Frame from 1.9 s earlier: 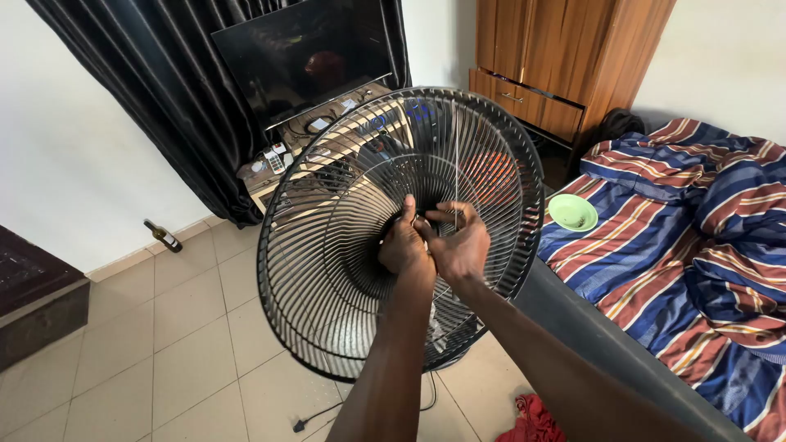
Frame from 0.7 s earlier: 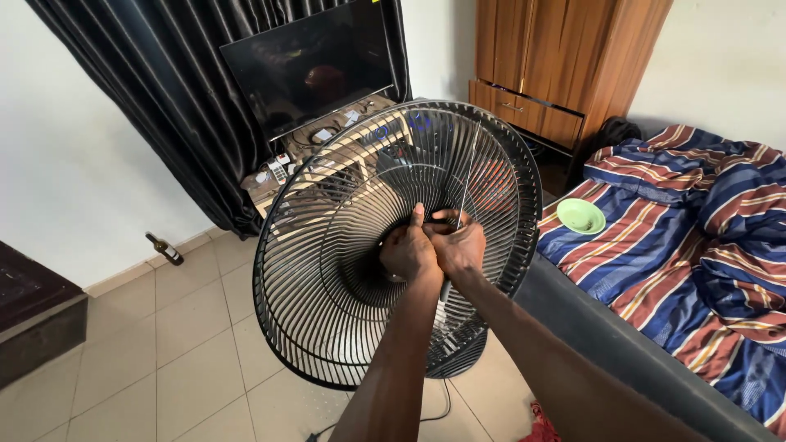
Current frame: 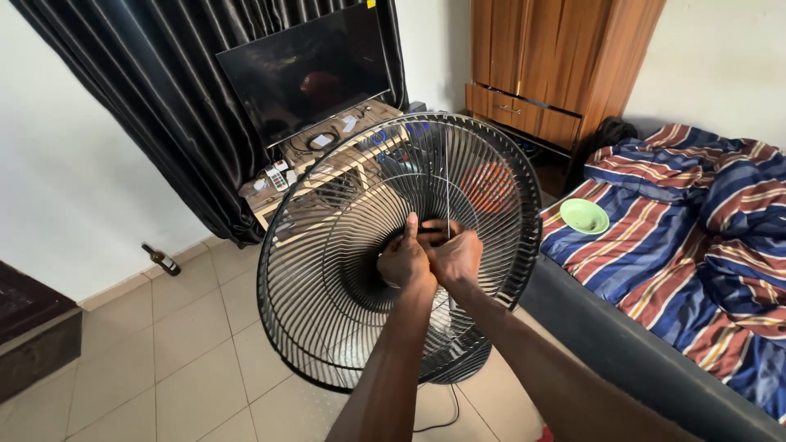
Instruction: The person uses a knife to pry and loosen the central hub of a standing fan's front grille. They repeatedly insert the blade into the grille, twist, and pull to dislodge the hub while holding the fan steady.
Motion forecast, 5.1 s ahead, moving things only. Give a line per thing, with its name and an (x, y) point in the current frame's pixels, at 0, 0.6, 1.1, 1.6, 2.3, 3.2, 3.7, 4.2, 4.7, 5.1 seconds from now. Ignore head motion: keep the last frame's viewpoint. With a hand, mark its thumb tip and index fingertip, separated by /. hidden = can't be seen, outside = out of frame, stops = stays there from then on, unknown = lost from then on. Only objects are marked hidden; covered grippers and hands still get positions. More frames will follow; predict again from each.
black round fan grille: (400, 250) (395, 251) (342, 269) (328, 271) (319, 268) (321, 264) (319, 262) (317, 262) (320, 259) (353, 232)
kitchen knife with black handle: (448, 227) (466, 236) (502, 192) (460, 155) (453, 156) (453, 159) (455, 161) (451, 164) (456, 165) (462, 189)
left hand: (415, 215)/(415, 238) (413, 215)/(413, 231) (367, 232)/(365, 246) (353, 250)/(342, 261) (344, 267)/(332, 270) (336, 259)/(332, 263) (337, 257)/(332, 261) (340, 249)/(333, 257) (346, 243)/(337, 253) (375, 210)/(372, 225)
right hand: (419, 239)/(426, 227) (437, 247)/(441, 244) (462, 200)/(458, 201) (432, 163)/(437, 162) (430, 160)/(434, 154) (431, 160)/(439, 156) (435, 161)/(440, 156) (428, 159)/(435, 159) (432, 162)/(440, 162) (433, 193)/(430, 192)

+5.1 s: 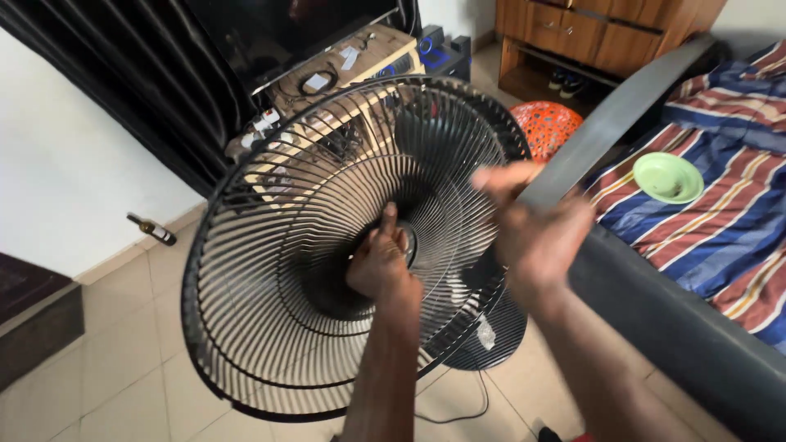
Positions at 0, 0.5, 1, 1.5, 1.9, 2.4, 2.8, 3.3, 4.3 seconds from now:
black round fan grille: (359, 246) (352, 276) (418, 304) (491, 292) (523, 300) (532, 292) (526, 262) (519, 264) (509, 259)
kitchen knife with black handle: (553, 184) (462, 253) (541, 262) (633, 262) (690, 282) (687, 276) (680, 258) (663, 248) (647, 254)
left hand: (390, 209)/(387, 230) (390, 226)/(391, 250) (454, 251)/(458, 266) (491, 232)/(505, 270) (540, 244)/(567, 286) (534, 237)/(557, 275) (531, 209)/(549, 259) (514, 208)/(570, 265) (511, 205)/(526, 242)
right hand: (494, 191)/(489, 191) (400, 267)/(408, 262) (466, 284)/(485, 284) (521, 284)/(546, 290) (559, 299)/(586, 323) (560, 291)/(579, 290) (556, 268)/(581, 274) (544, 262)/(572, 273) (534, 251)/(578, 277)

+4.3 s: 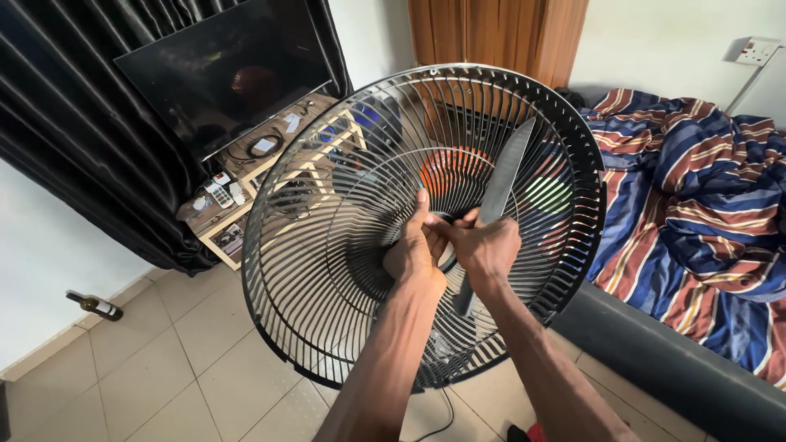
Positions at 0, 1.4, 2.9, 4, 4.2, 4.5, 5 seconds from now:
black round fan grille: (424, 228) (431, 237) (451, 195) (467, 207) (443, 204) (423, 201) (417, 197)
kitchen knife with black handle: (491, 211) (471, 213) (482, 202) (455, 224) (451, 227) (450, 189) (424, 219)
left hand: (419, 196)/(433, 218) (412, 198)/(436, 224) (456, 180)/(465, 190) (403, 171)/(396, 157) (384, 171)/(378, 151) (381, 173)/(385, 153) (376, 162)/(389, 160)
right hand: (435, 220)/(462, 232) (439, 228)/(446, 226) (454, 197)/(455, 188) (457, 201)/(461, 203) (436, 193)/(444, 204) (407, 196)/(406, 187) (414, 197)/(417, 196)

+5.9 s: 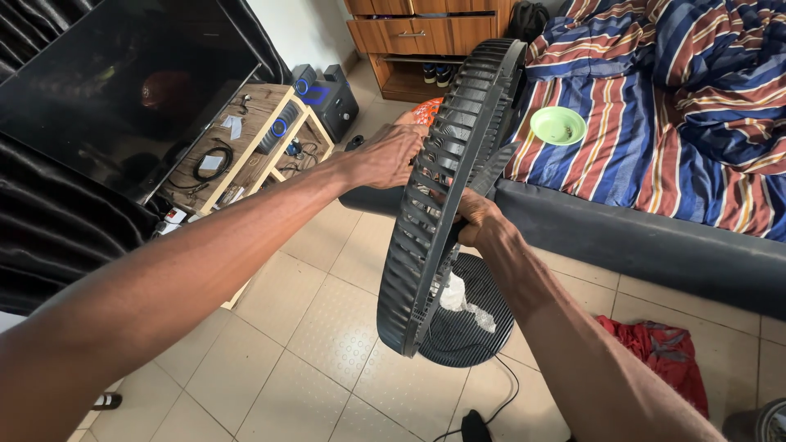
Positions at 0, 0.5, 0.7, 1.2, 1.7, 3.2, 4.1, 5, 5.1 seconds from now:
black round fan grille: (450, 196) (452, 190) (453, 186) (466, 178) (457, 179) (456, 176) (451, 174) stops
kitchen knife with black handle: (484, 182) (493, 157) (493, 142) (491, 141) (477, 137) hidden hidden hidden hidden
left hand: (416, 170)/(403, 161) (418, 163)/(405, 151) (422, 159)/(405, 143) (394, 191)/(412, 130) (410, 188)/(415, 132) (412, 190)/(404, 127) (413, 192)/(402, 130) (418, 186)/(403, 124) (413, 186)/(403, 123)
right hand: (430, 187)/(443, 193) (451, 184)/(435, 180) (447, 178)/(431, 175) (452, 175)/(436, 173) (448, 182)/(434, 181) (448, 184)/(437, 184) (436, 172)/(426, 173) (433, 177)/(426, 178) (429, 178)/(422, 179)

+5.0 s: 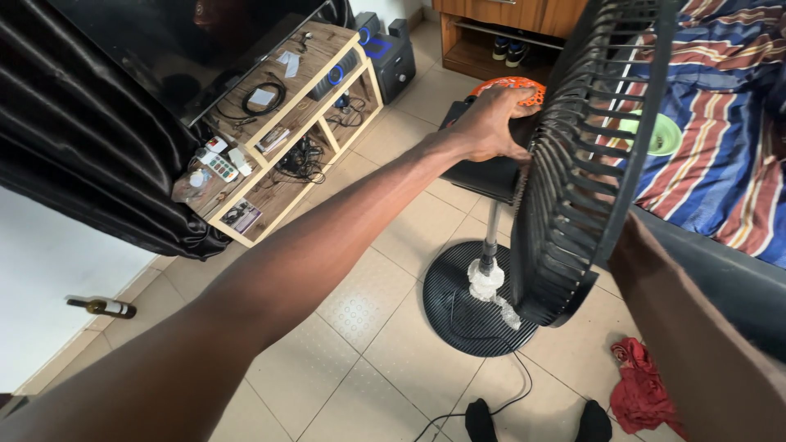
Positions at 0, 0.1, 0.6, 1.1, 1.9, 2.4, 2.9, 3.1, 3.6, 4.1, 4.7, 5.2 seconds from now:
black round fan grille: (582, 157) (584, 156) (556, 143) (549, 131) (571, 119) (581, 102) (548, 126) (549, 135) (537, 129) (526, 146) (517, 148) (520, 150)
kitchen knife with black handle: hidden hidden (602, 144) (539, 150) (568, 115) (567, 114) (560, 120) (567, 122) (574, 108) (565, 109) (565, 110) (608, 128)
left hand: (531, 162)/(530, 86) (526, 161)/(530, 85) (505, 149)/(522, 90) (630, 109)/(529, 1) (519, 94)/(502, 40) (580, 105)/(556, 40) (626, 85)/(534, 59) (561, 45)/(519, 63) (617, 171)/(613, 155) (540, 163)/(522, 132) (534, 168)/(507, 132) (546, 167)/(513, 125)
right hand: (562, 154)/(550, 153) (558, 155)/(546, 154) (541, 149)/(530, 150) (528, 143)/(523, 140) (539, 126)/(530, 121) (518, 135)/(522, 142) (519, 140)/(536, 147) (538, 148)/(537, 153) (547, 131)/(536, 133) (547, 128)/(519, 120) (545, 123)/(521, 122) (594, 139)/(582, 133)

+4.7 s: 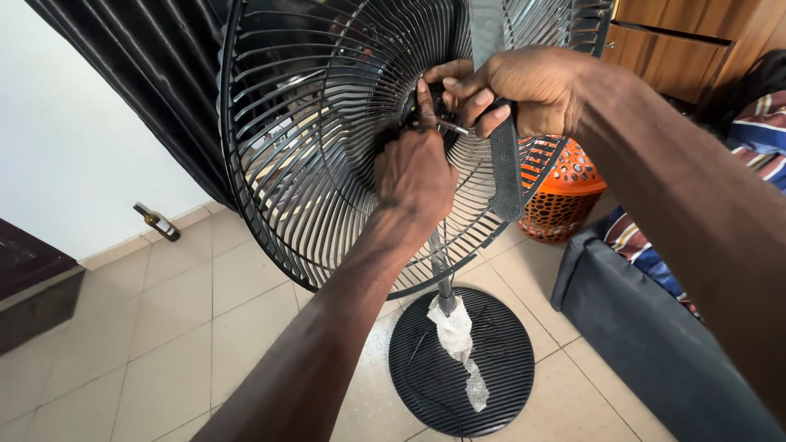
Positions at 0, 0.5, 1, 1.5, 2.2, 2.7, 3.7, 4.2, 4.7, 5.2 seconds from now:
black round fan grille: (411, 117) (407, 116) (412, 120) (417, 120) (417, 120) (416, 122) (415, 128) (415, 136) stops
kitchen knife with black handle: (494, 80) (555, 122) (554, 157) (543, 147) (542, 142) (538, 137) (570, 150) (587, 146) (584, 126) (592, 106)
left hand: (445, 162)/(410, 95) (455, 161)/(403, 77) (460, 175)/(404, 84) (460, 176)/(406, 92) (468, 180)/(443, 170) (459, 180)/(411, 95) (455, 174)/(413, 95) (478, 145)/(471, 160) (493, 113)/(521, 109) (518, 94)/(523, 108)
right hand: (455, 89)/(428, 83) (519, 128)/(523, 127) (524, 141)/(515, 113) (515, 128)/(497, 111) (521, 130)/(506, 120) (507, 163)/(511, 126) (541, 116)/(508, 137) (553, 123)/(507, 120) (571, 91)/(524, 106) (647, 129)/(624, 100)

